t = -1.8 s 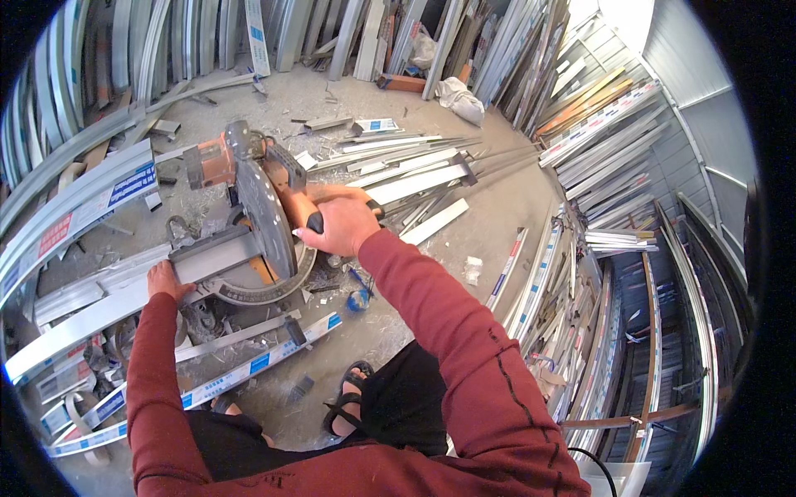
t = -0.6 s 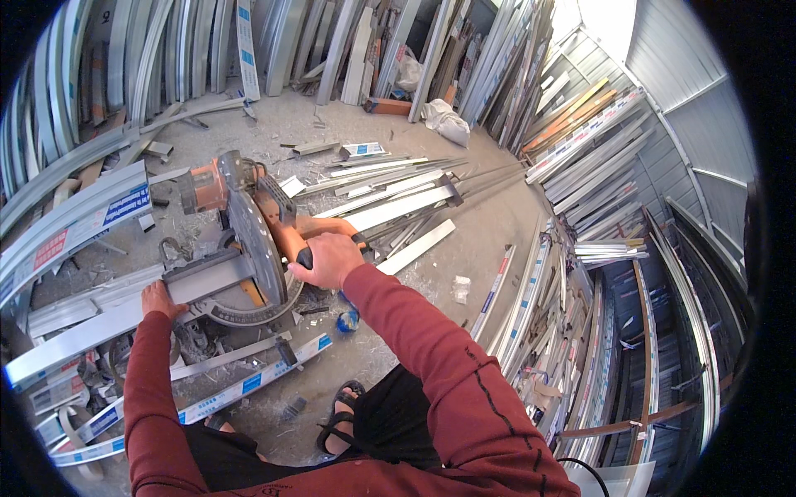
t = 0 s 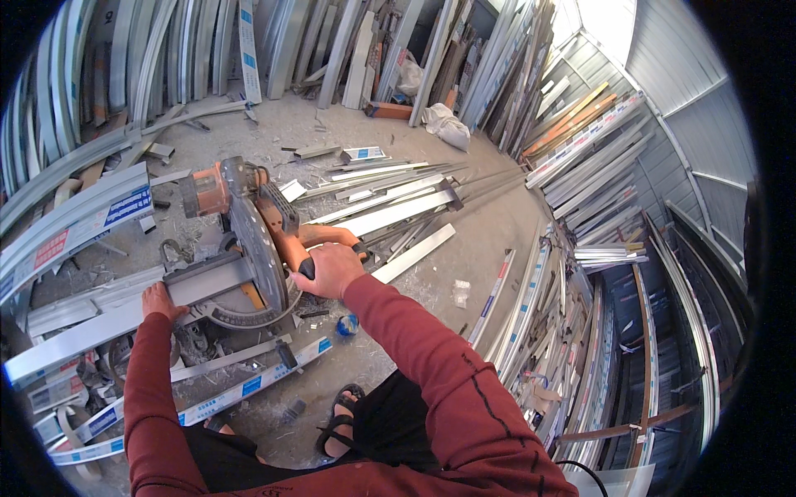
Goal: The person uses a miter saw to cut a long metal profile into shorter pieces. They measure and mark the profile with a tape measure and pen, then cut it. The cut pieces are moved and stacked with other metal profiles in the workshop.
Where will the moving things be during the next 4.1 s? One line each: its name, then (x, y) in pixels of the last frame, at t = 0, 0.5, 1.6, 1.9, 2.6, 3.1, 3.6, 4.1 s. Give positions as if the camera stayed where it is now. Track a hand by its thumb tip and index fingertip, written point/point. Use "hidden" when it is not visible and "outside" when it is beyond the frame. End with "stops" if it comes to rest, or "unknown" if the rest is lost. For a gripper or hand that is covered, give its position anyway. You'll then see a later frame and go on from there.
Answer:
orange miter saw: (251, 225) (253, 228) (254, 233) (253, 237) (244, 186) stops
long silver metal profile: (127, 318) (127, 319) (127, 318) (127, 318) (116, 325) (94, 341) (42, 348) (42, 348)
shorter silver metal profile piece: (388, 215) (388, 215) (388, 215) (388, 215) (388, 215) (340, 234) (348, 266) hidden
right hand: (297, 277)/(320, 266) (297, 284)/(319, 272) (297, 291)/(317, 277) (298, 295)/(317, 279) (364, 191)/(369, 175) (341, 239)/(341, 241) (363, 245)/(358, 244) (172, 482)/(152, 450)

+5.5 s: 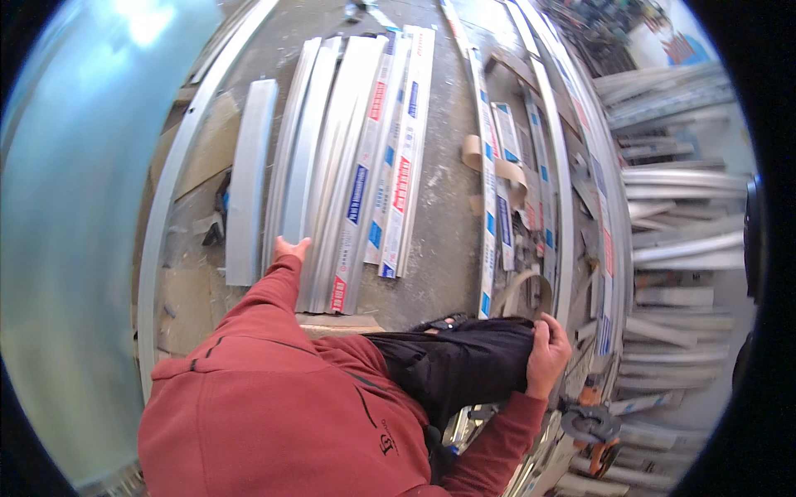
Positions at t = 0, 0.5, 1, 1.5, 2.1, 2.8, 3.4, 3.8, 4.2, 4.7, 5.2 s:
long silver metal profile: (560, 174) (560, 174) (541, 251) (528, 293) (526, 311) (529, 308) (529, 308) (529, 308) (529, 308) (531, 329) (553, 310)
shorter silver metal profile piece: (308, 139) (338, 144) hidden hidden hidden hidden hidden hidden hidden hidden hidden
blue tape measure: (453, 451) (453, 451) (453, 451) (453, 451) (437, 451) (489, 436) (517, 414) (543, 323) (544, 328) (549, 341) (549, 346)
left hand: (309, 240)/(279, 236) (442, 248)/(448, 229) (546, 298)/(566, 295) (531, 338)/(550, 340) (530, 341)/(549, 343) (505, 431)/(514, 426) (511, 417)/(508, 411) (536, 336)/(533, 329) stops
right hand: (543, 323)/(542, 318) (532, 398)/(529, 394) (450, 400)/(438, 400) (501, 403)/(495, 394) (431, 449)/(423, 458) (486, 428)/(479, 437) (507, 417)/(501, 415) (484, 468)/(482, 468) (493, 459)/(491, 461) (495, 448)/(512, 449) (465, 470)/(475, 475)

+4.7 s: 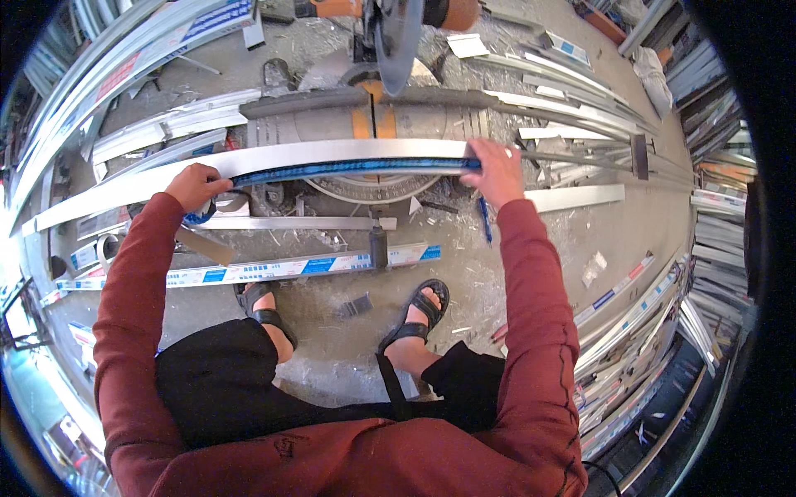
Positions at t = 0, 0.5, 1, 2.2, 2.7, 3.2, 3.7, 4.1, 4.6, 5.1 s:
long silver metal profile: (243, 162) (183, 172) stops
blue tape measure: (199, 212) (206, 207) (203, 203) (225, 203) (229, 204) (229, 201) (223, 207) (213, 295) (386, 313) (420, 305)
blue pen: (485, 220) (485, 220) (485, 220) (429, 173) (379, 170) (379, 168) (423, 201) (561, 265) (662, 384) (585, 344)
left hand: (227, 184)/(216, 188) (233, 183)/(222, 186) (233, 176)/(221, 186) (247, 162)/(235, 173) (250, 162)/(239, 172) (249, 161)/(239, 171) (255, 178)/(246, 182) (287, 257)/(280, 242) (407, 282)/(394, 281) (421, 301)/(410, 281)
right hand: (468, 178)/(475, 142) (511, 208)/(523, 194) (517, 204)/(527, 199) (401, 160)/(396, 147) (342, 164)/(339, 159) (343, 164)/(341, 160) (391, 188)/(385, 187) (565, 255)/(555, 245) (652, 391)/(664, 370) (581, 348)/(581, 334)

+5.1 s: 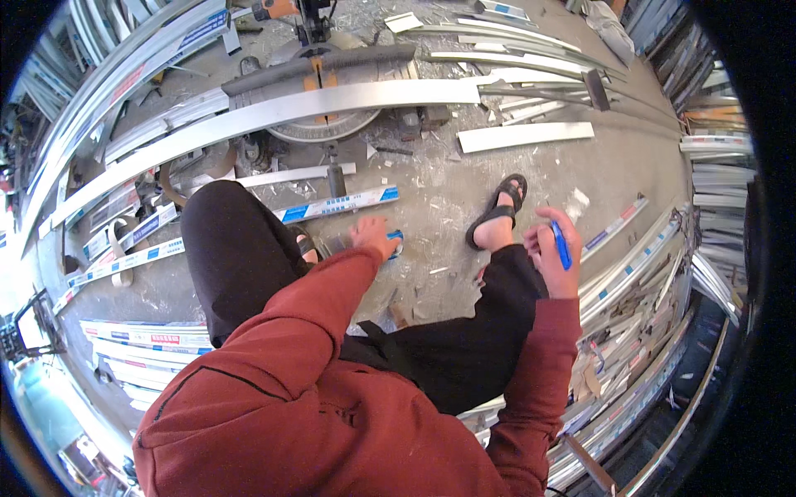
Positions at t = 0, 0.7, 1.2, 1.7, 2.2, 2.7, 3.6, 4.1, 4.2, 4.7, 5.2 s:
long silver metal profile: (243, 121) (243, 121) (243, 121) (243, 121) (243, 121) (243, 121) (248, 129) (233, 119) (239, 117) (252, 112) (265, 128)
blue pen: (560, 244) (567, 218) (515, 191) (438, 160) (513, 163) (465, 194) (438, 164) stops
left hand: (394, 243)/(383, 226) (298, 190)/(298, 194) (176, 81)/(181, 83) (344, 144)/(343, 135) (385, 228)/(372, 250) (404, 251)/(384, 232) (259, 150)/(238, 148) (219, 135)/(206, 108) (228, 129)/(215, 102) (234, 134)/(222, 104) (247, 155)/(229, 127)
right hand: (544, 230)/(541, 217) (531, 192)/(527, 176) (476, 176)/(477, 158) (425, 169)/(431, 151) (485, 154)/(467, 165) (466, 189)/(433, 209) (433, 149)/(445, 138) (444, 90)/(443, 61) (452, 87)/(450, 58) (456, 84)/(453, 59) (576, 108)/(580, 113)

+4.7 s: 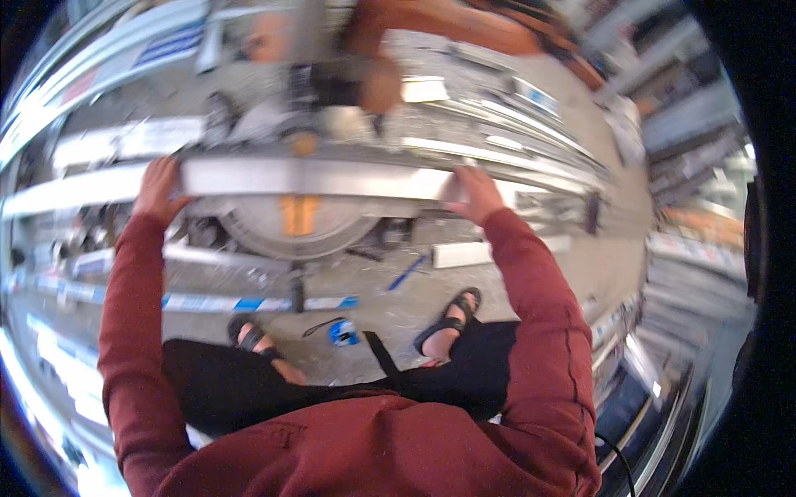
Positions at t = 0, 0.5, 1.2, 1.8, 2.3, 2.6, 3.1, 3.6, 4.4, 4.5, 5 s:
orange miter saw: (330, 56) (330, 56) (330, 56) (330, 56) (330, 56) (330, 56) (330, 56) (341, 41) (320, 166) (313, 170) (313, 179)
long silver metal profile: (211, 176) (239, 180) (241, 180) (244, 188) (268, 182) (274, 178) (227, 175) (189, 173) (191, 162) (195, 160) (185, 158)
dark metal stop plate: (593, 211) (593, 211) (583, 212) (581, 209) (568, 209) (537, 205) (528, 205) hidden hidden hidden hidden
left hand: (187, 198)/(177, 156) (200, 229)/(183, 191) (269, 211)/(248, 184) (284, 208)/(264, 188) (302, 207)/(285, 188) (306, 216)/(300, 191) (261, 226)/(258, 218) (197, 195)/(179, 154) (189, 182)/(180, 148) (188, 180)/(179, 146) (184, 176)/(175, 148)
right hand: (455, 204)/(464, 172) (563, 227)/(565, 230) (589, 225)/(590, 224) (590, 226)/(593, 219) (567, 208)/(567, 212) (534, 205)/(535, 208) (530, 205)/(534, 198) outside (448, 215)/(454, 212) (441, 232)/(442, 230) (420, 268)/(421, 261)

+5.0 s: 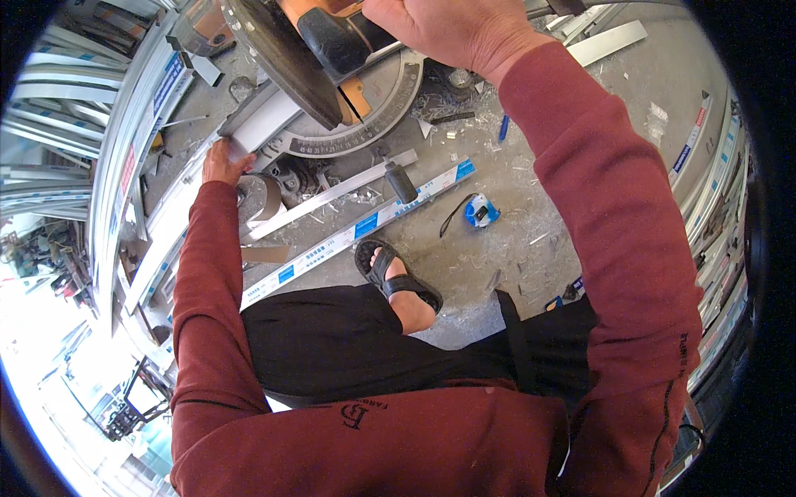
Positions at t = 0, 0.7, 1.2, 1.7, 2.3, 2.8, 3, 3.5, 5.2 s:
orange miter saw: (298, 43) (301, 40) (297, 35) (271, 4) (287, 14) (287, 28) (290, 28) (286, 28) (281, 18)
long silver metal profile: (239, 142) (241, 139) (220, 155) stops
left hand: (250, 157)/(229, 144) (251, 157)/(231, 142) (217, 123)/(203, 108) outside outside outside outside (418, 1)/outside outside
right hand: outside outside outside outside outside outside outside/(546, 2) outside (551, 8)/(568, 9)

